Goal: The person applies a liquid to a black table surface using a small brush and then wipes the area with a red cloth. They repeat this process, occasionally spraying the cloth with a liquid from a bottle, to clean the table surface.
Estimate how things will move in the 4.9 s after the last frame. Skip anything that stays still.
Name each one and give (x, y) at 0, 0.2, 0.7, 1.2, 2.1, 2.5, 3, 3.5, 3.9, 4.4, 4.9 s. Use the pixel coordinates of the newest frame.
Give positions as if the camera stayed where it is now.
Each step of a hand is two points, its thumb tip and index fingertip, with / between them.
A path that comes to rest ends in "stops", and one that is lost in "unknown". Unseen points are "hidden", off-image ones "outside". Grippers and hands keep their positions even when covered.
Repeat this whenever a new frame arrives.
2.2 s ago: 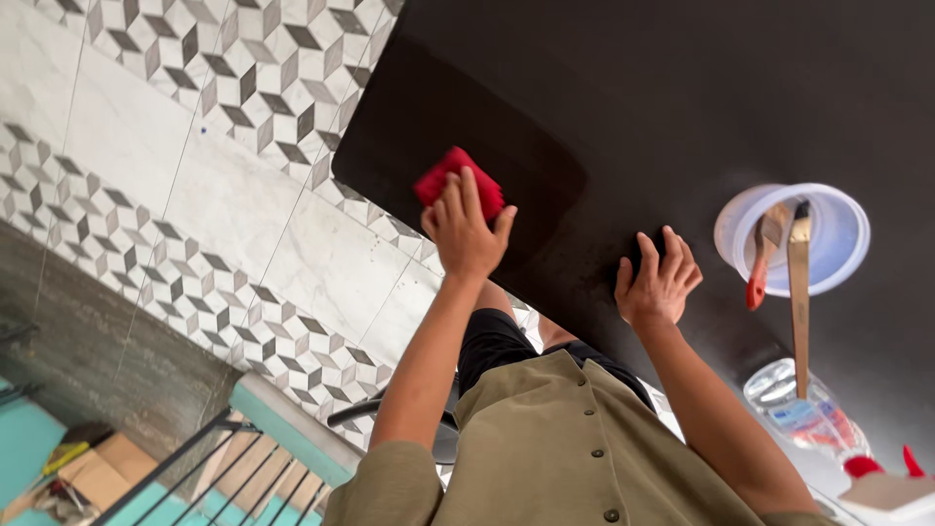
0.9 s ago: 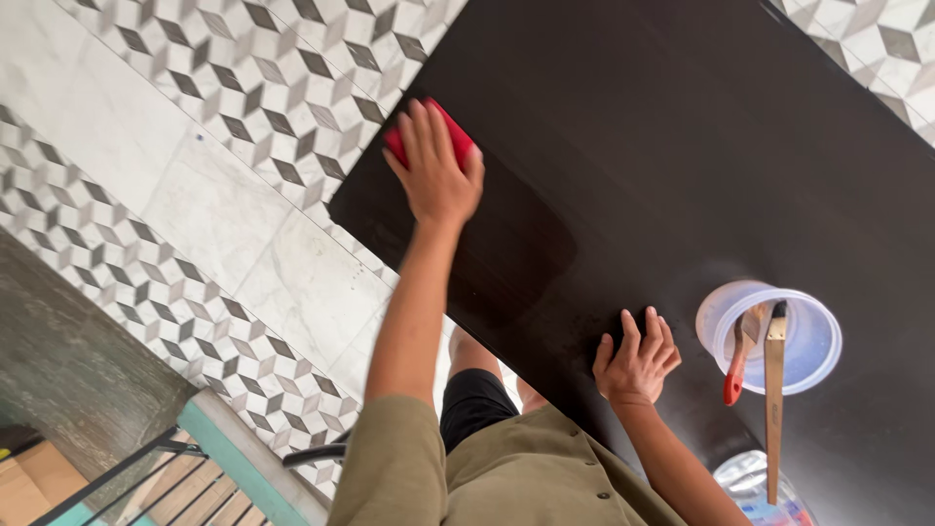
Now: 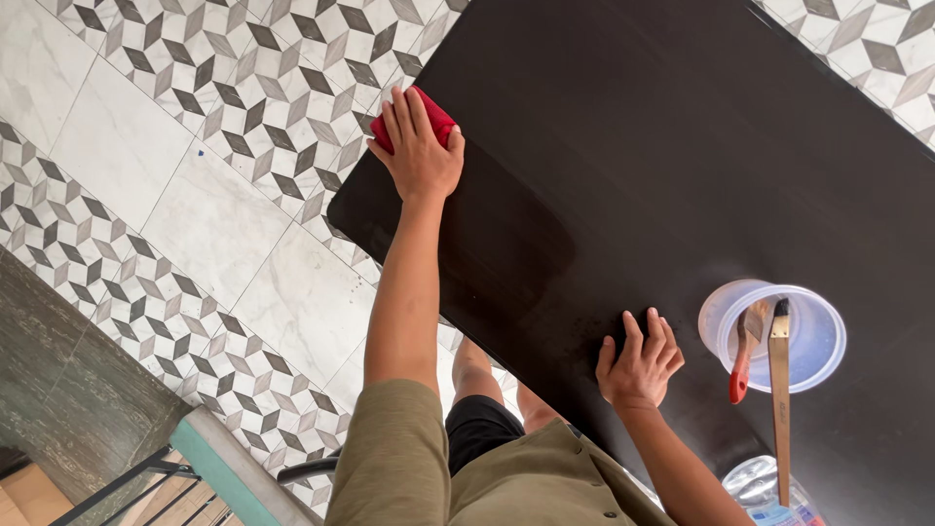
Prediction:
red cloth: (413, 124) (445, 152) (514, 257) (385, 253) (477, 286) (476, 222) (416, 168) (513, 234) (428, 140) (476, 206) (391, 267)
left hand: (455, 131)/(408, 90) (488, 160)/(446, 113) (554, 279)/(520, 234) (422, 263)/(378, 228) (516, 303)/(482, 262) (515, 242)/(479, 196) (458, 179)/(413, 136) (556, 251)/(519, 210) (468, 141)/(422, 105) (517, 222)/(479, 179) (424, 282)/(390, 240)
right hand: (608, 341)/(628, 313) (609, 342)/(627, 316) (600, 336)/(618, 310) (600, 342)/(618, 317) (604, 339)/(619, 314) (605, 336)/(620, 310) (603, 335)/(620, 309) (600, 331)/(617, 306) (601, 333)/(618, 308) (600, 336)/(615, 310) (592, 369)/(587, 343)

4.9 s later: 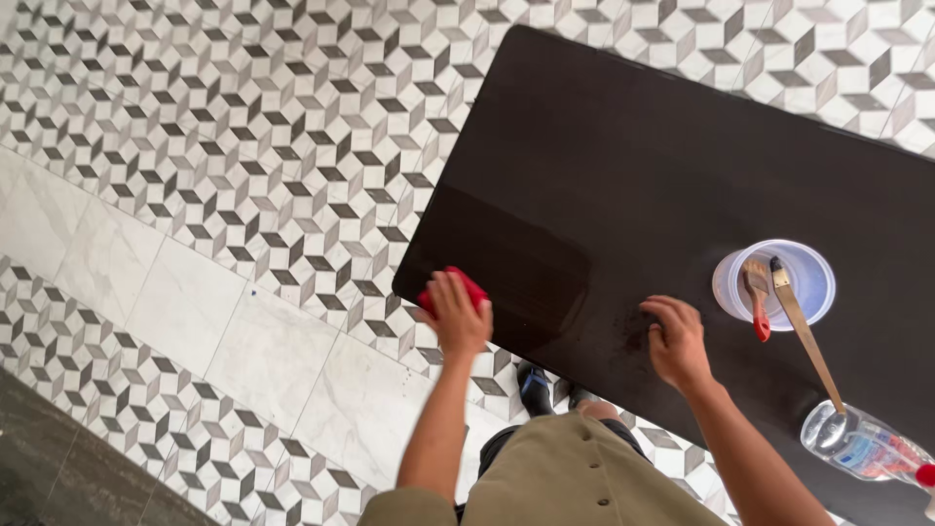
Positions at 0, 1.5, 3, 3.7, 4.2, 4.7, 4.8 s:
red cloth: (454, 294) (457, 301) (537, 309) (486, 215) (513, 226) (479, 199) (445, 184)
left hand: (485, 301)/(449, 270) (494, 307)/(451, 275) (546, 342)/(566, 298) (493, 247)/(506, 203) (535, 262)/(535, 214) (493, 225)/(493, 182) (461, 208)/(460, 166)
right hand: (654, 323)/(642, 300) (611, 402)/(588, 376) (631, 361)/(709, 351) stops

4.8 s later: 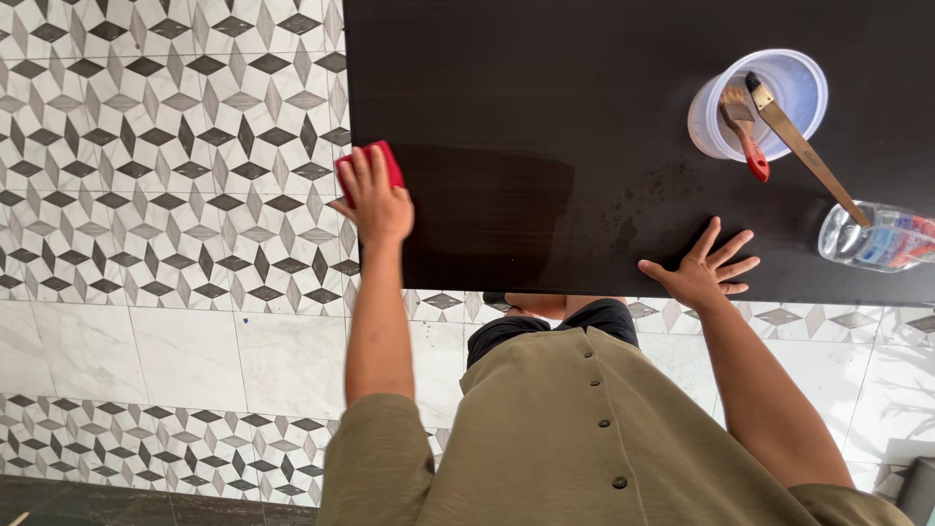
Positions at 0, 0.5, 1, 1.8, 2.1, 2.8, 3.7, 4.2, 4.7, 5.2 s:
red cloth: (370, 172) (538, 196) (538, 265) (368, 189) (408, 186) (419, 252) (378, 216) (373, 249) (360, 176) (443, 167)
left hand: (400, 190)/(376, 145) (565, 224)/(565, 178) (563, 291)/(562, 249) (398, 212)/(377, 167) (443, 206)/(421, 159) (448, 262)/(428, 230) (415, 224)/(382, 191) (406, 259)/(379, 228) (391, 191)/(367, 151) (476, 188)/(459, 146)

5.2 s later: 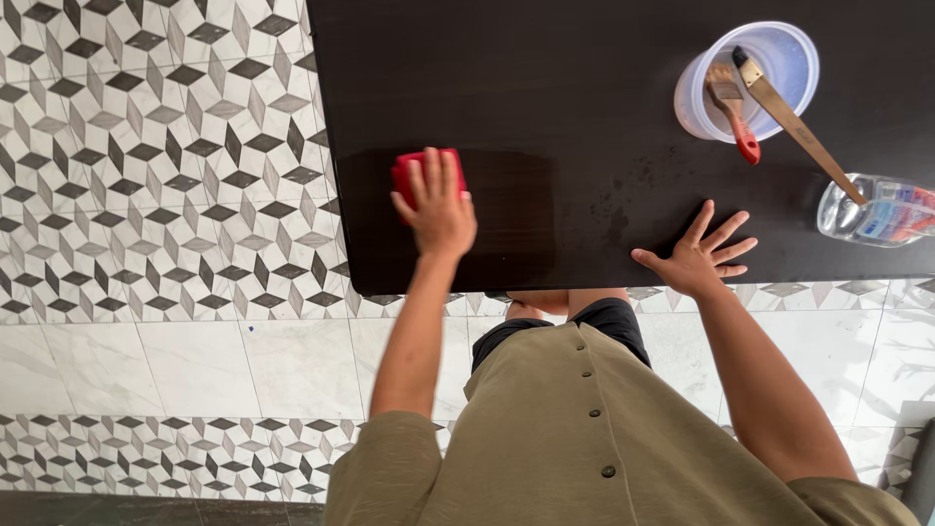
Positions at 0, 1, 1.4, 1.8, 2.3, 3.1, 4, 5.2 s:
red cloth: (430, 175) (504, 269) (378, 291) (370, 292) (441, 285) (480, 270) (473, 255) (428, 289)
left hand: (464, 195)/(445, 154) (534, 294)/(521, 258) (412, 296)/(380, 268) (399, 297)/(373, 263) (413, 284)/(414, 259) (512, 280)/(482, 240) (495, 268)/(466, 238) (439, 307)/(426, 283)
right hand: (632, 254)/(712, 206) (636, 259)/(718, 207) (626, 272)/(710, 220) (622, 268)/(701, 214) (617, 270)/(689, 215) (614, 272)/(687, 218) (614, 275)/(682, 222) (622, 301)/(651, 253)

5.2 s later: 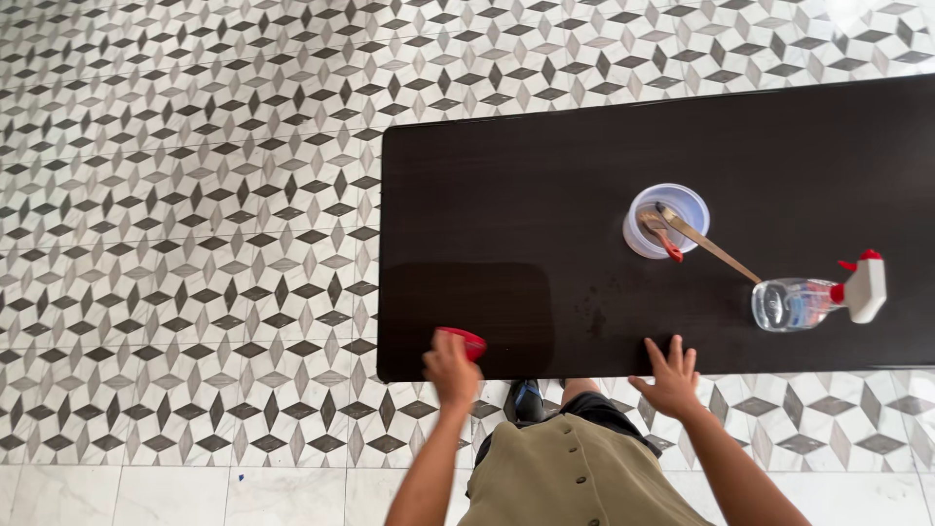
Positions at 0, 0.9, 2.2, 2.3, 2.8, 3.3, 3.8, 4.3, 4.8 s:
red cloth: (460, 346) (503, 327) (673, 334) (674, 336) (655, 346) (601, 277) (619, 245) (626, 251) (657, 268)
clear spray bottle with white and red trigger head: (814, 300) (814, 300) (814, 300) (819, 326) (816, 332) (844, 320) (787, 322) (801, 327) (788, 323)
left hand: (466, 365)/(460, 338) (509, 334)/(492, 313) (638, 309)/(633, 281) (641, 320)/(636, 296) (632, 351)/(626, 340) (599, 296)/(589, 272) (608, 271)/(609, 252) (615, 275)/(619, 257) (640, 282)/(649, 269)
right hand: (626, 377)/(645, 335) (685, 375)/(678, 350) (780, 372)/(802, 311) (779, 365)/(802, 306) (773, 342)/(797, 294) (784, 328)/(788, 284) (724, 328)/(696, 290) (740, 334)/(713, 271) (724, 320)/(704, 284)

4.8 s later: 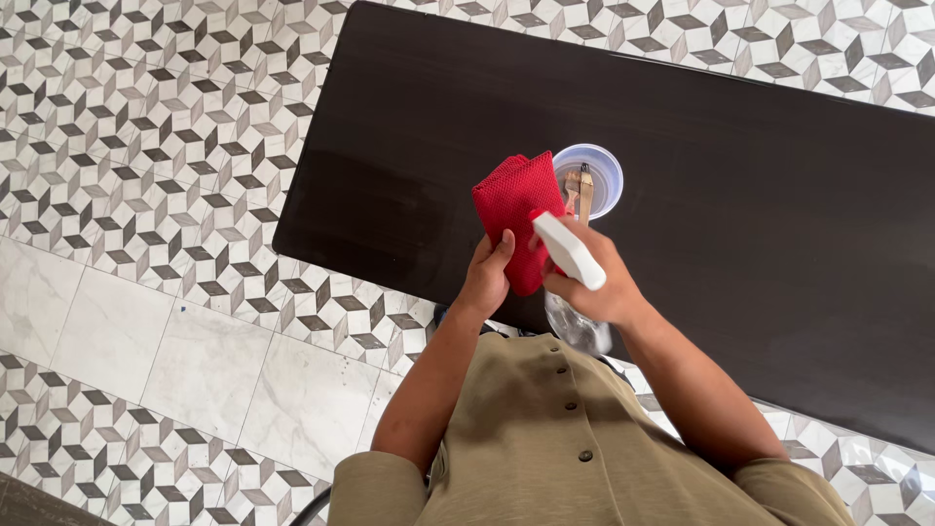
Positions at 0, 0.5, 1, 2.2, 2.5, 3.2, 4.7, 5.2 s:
red cloth: (520, 216) (520, 229) (498, 229) (450, 267) (415, 244) (333, 127) (424, 184) (406, 201)
clear spray bottle with white and red trigger head: (574, 288) (582, 295) (563, 287) (692, 285) (705, 319) stops
left hand: (506, 228)/(526, 219) (508, 242)/(526, 229) (487, 242)/(502, 225) (428, 267)/(440, 255) (403, 248)/(410, 234) (334, 153)/(331, 142) (453, 217)/(448, 183) (425, 217)/(418, 183)
right hand: (548, 278)/(536, 237) (547, 283)/(545, 235) (538, 287)/(540, 212) (661, 318)/(715, 294) (590, 354)/(580, 333) (321, 318)/(306, 307) (549, 269)/(609, 287) (550, 299)/(572, 292)

